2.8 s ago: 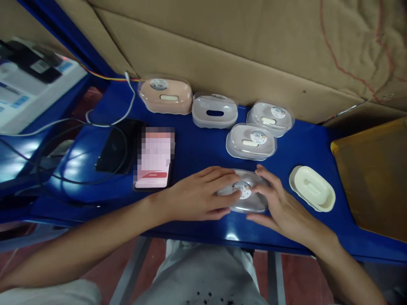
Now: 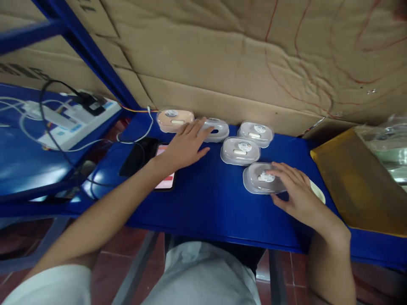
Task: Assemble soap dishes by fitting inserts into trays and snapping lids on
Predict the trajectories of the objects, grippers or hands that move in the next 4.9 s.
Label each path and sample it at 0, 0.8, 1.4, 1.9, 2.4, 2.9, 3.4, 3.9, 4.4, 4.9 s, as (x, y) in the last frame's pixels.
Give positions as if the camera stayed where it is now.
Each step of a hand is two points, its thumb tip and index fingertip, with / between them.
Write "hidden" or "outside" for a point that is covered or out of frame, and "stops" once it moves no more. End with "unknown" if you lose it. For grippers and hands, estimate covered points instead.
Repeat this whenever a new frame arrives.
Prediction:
clear lid with sticker: (264, 176) (282, 162) stops
gray slotted insert: (264, 180) (280, 166) stops
cream soap tray: (316, 191) (312, 190) (224, 188) (221, 192) (215, 207) (222, 205) (223, 204) (221, 207) hidden hidden
gray slotted insert: (214, 130) (214, 130) (214, 130) (205, 127) (226, 195) (219, 201) (219, 203) (214, 205) (223, 210) (222, 211)
clear lid with sticker: hidden hidden hidden hidden (207, 131) (207, 131) (207, 129) (212, 171) (222, 208) (222, 209)
left hand: (208, 147)/(213, 128) (213, 175)/(220, 162) (211, 211)/(215, 203) (200, 210)/(202, 209) (199, 221)/(201, 210) (201, 222)/(207, 210) (204, 225)/(206, 211) (199, 224)/(198, 198) (207, 227)/(214, 202) (211, 227)/(214, 202)
right hand: (274, 191)/(267, 174) (304, 204)/(306, 190) (226, 167)/(220, 166) (205, 142)/(205, 129) (234, 218)/(218, 206) (224, 227)/(210, 216) (209, 139)/(207, 127) (223, 189)/(215, 164) (228, 231)/(223, 207) (227, 232)/(223, 202)

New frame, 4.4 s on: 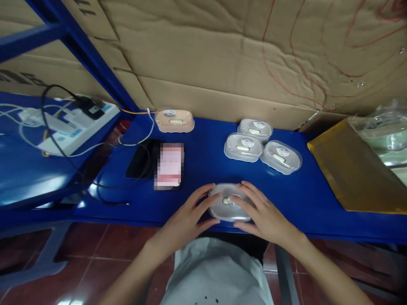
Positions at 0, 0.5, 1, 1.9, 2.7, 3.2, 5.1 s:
clear lid with sticker: (282, 155) (282, 155) (277, 152) (292, 149) (297, 145) hidden hidden
gray slotted insert: (280, 158) (280, 158) (280, 158) (280, 158) (288, 159) (306, 141) hidden
cream soap tray: hidden hidden hidden (282, 168) (288, 165) (296, 192) (296, 192)
gray slotted insert: (230, 203) (230, 204) (208, 158) (212, 131) (212, 131) (212, 131) (219, 132)
clear lid with sticker: (230, 201) (230, 202) (209, 154) (212, 127) stops
gray slotted insert: (243, 148) (243, 148) (243, 148) (243, 148) (247, 156) (242, 153) (231, 158)
gray slotted insert: (254, 131) (254, 131) (254, 131) (254, 131) (254, 131) (254, 131) (302, 149)
left hand: (217, 220)/(221, 196) (220, 220)/(221, 196) (201, 169)/(198, 156) (239, 156)/(243, 137) (248, 168)/(246, 165) (246, 162)/(243, 161) (215, 141)/(217, 137)
right hand: (236, 222)/(230, 200) (236, 224)/(230, 195) (266, 162)/(269, 141) (291, 153)/(288, 141) (278, 168)/(271, 157) (294, 149)/(289, 140) (293, 133)/(287, 135)

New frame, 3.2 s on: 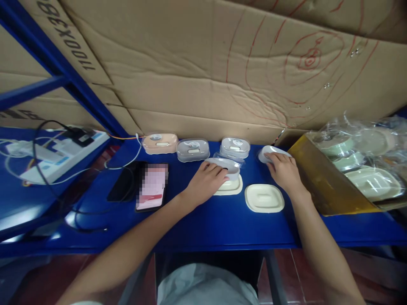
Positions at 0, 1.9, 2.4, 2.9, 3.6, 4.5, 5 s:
gray slotted insert: (193, 151) (197, 152) (209, 144) (226, 150) stops
clear lid with sticker: (193, 147) (195, 146) (220, 137) stops
gray slotted insert: (223, 169) (212, 175) stops
gray slotted insert: (235, 149) (270, 162) (269, 179) stops
peach slotted insert: (160, 144) (160, 144) (160, 144) (167, 143) (179, 150) (187, 147) (201, 140)
clear lid with sticker: (159, 140) (159, 140) (159, 140) (164, 139) (172, 141) (179, 140) (183, 135)
left hand: (226, 177)/(224, 176) (199, 159)/(201, 156) (209, 152)/(212, 146) (170, 148)/(173, 134) (180, 144)/(181, 138) (186, 151)/(190, 147) (202, 151)/(205, 144)
right hand: (268, 162)/(264, 154) (265, 148)/(261, 150) (265, 147)/(264, 145) (244, 157)/(242, 153) (238, 161)/(235, 157) (236, 163)/(232, 159) (235, 164)/(232, 160)

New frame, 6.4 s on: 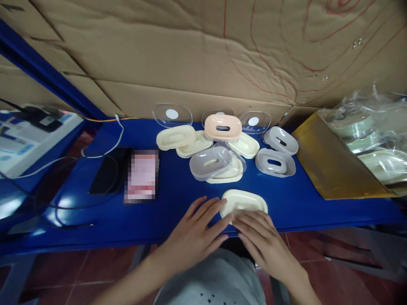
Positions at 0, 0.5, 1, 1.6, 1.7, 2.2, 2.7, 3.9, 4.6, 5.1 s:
cream soap tray: (244, 207) (227, 214) (236, 214) (235, 218) (236, 221) (238, 223) (233, 209) (241, 201) (239, 204) (237, 206)
clear lid with sticker: (230, 163) (230, 163) (230, 163) (230, 163) (230, 163) (230, 163) (230, 163) (239, 160) (239, 199) (238, 201)
gray slotted insert: (211, 163) (211, 163) (211, 163) (211, 163) (211, 163) (211, 163) (211, 163) (186, 165) (212, 154) (212, 154)
gray slotted insert: (275, 163) (272, 171) (275, 177) (244, 214) (238, 217) (238, 218) (233, 205) (241, 198) (240, 202) (237, 204)
left hand: (225, 230)/(231, 215) (211, 228)/(217, 221) (221, 228)/(226, 221) (221, 230)/(228, 218) (220, 232)/(229, 218) (218, 230)/(224, 221) (217, 223)/(224, 213) (183, 181)/(185, 178) (229, 224)/(232, 205) (227, 222)/(229, 209)
right hand: (246, 233)/(234, 220) (274, 186)/(271, 178) (295, 165)/(285, 162) (253, 234)/(247, 213) (248, 239)/(239, 221) (241, 244)/(234, 228) (246, 223)/(232, 214) (239, 167)/(240, 155) (250, 223)/(247, 202) (248, 226)/(244, 208)

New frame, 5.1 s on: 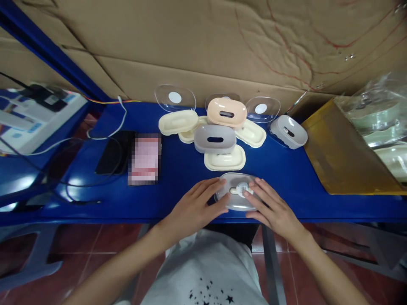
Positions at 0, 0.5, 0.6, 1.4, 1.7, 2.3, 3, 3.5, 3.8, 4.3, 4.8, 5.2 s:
gray slotted insert: (289, 132) (287, 140) (288, 148) (255, 192) (248, 197) (254, 182) (251, 181) (238, 192) (234, 187) (234, 190) stops
clear lid with sticker: (238, 190) (211, 186) (202, 182) (188, 173) stops
gray slotted insert: (215, 139) (215, 139) (215, 139) (215, 139) (215, 139) (215, 139) (215, 139) (226, 148) (239, 151) (239, 156) stops
cream soap tray: (225, 158) (225, 158) (225, 158) (222, 156) (234, 159) (238, 167) (250, 184) (238, 194) (235, 188) (235, 192) stops
clear lid with sticker: (262, 108) (262, 108) (262, 108) (262, 108) (262, 108) (262, 108) (262, 108) (262, 108) (262, 108) (260, 109) (264, 115) (259, 126)
gray slotted insert: (237, 192) (210, 189) (201, 185) (188, 176) stops
left hand: (226, 208)/(229, 197) (195, 202)/(198, 195) (187, 201)/(189, 192) (240, 207)/(247, 196) (232, 210)/(236, 208) (238, 199)/(238, 198) (239, 196)/(238, 194) (227, 209)/(228, 202) (225, 205)/(226, 194) (225, 207)/(225, 200) stops
right hand: (247, 215)/(244, 196) (279, 151)/(283, 139) (282, 158)/(281, 149) (229, 164)/(223, 158) (241, 168)/(235, 167) (280, 184)/(263, 168) (261, 203)/(258, 185) (239, 158)/(232, 151) (250, 169)/(244, 161) (262, 119)/(266, 97) (261, 115)/(267, 103) (256, 133)/(257, 126)

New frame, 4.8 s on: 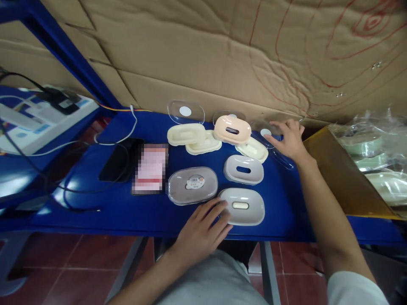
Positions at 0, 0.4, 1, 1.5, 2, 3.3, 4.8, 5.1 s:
gray slotted insert: (244, 169) (244, 169) (244, 169) (244, 169) (244, 169) (244, 169) (243, 171) (261, 177)
clear lid with sticker: (267, 134) (262, 144) (266, 146) (242, 204) (241, 204) (239, 204) (243, 209) (240, 198)
left hand: (229, 225)/(230, 217) (230, 225)/(230, 217) (229, 224)/(230, 216) (225, 219)/(232, 205) (227, 220)/(234, 205) (227, 221)/(231, 203) (232, 226)/(238, 211) (231, 215)/(235, 202)
right hand: (265, 134)/(270, 123) (260, 150)/(260, 143) (262, 158)/(268, 141) (255, 227)/(241, 209) (247, 226)/(243, 201) (245, 239)/(239, 211) (261, 192)/(253, 176) (274, 198)/(267, 187)

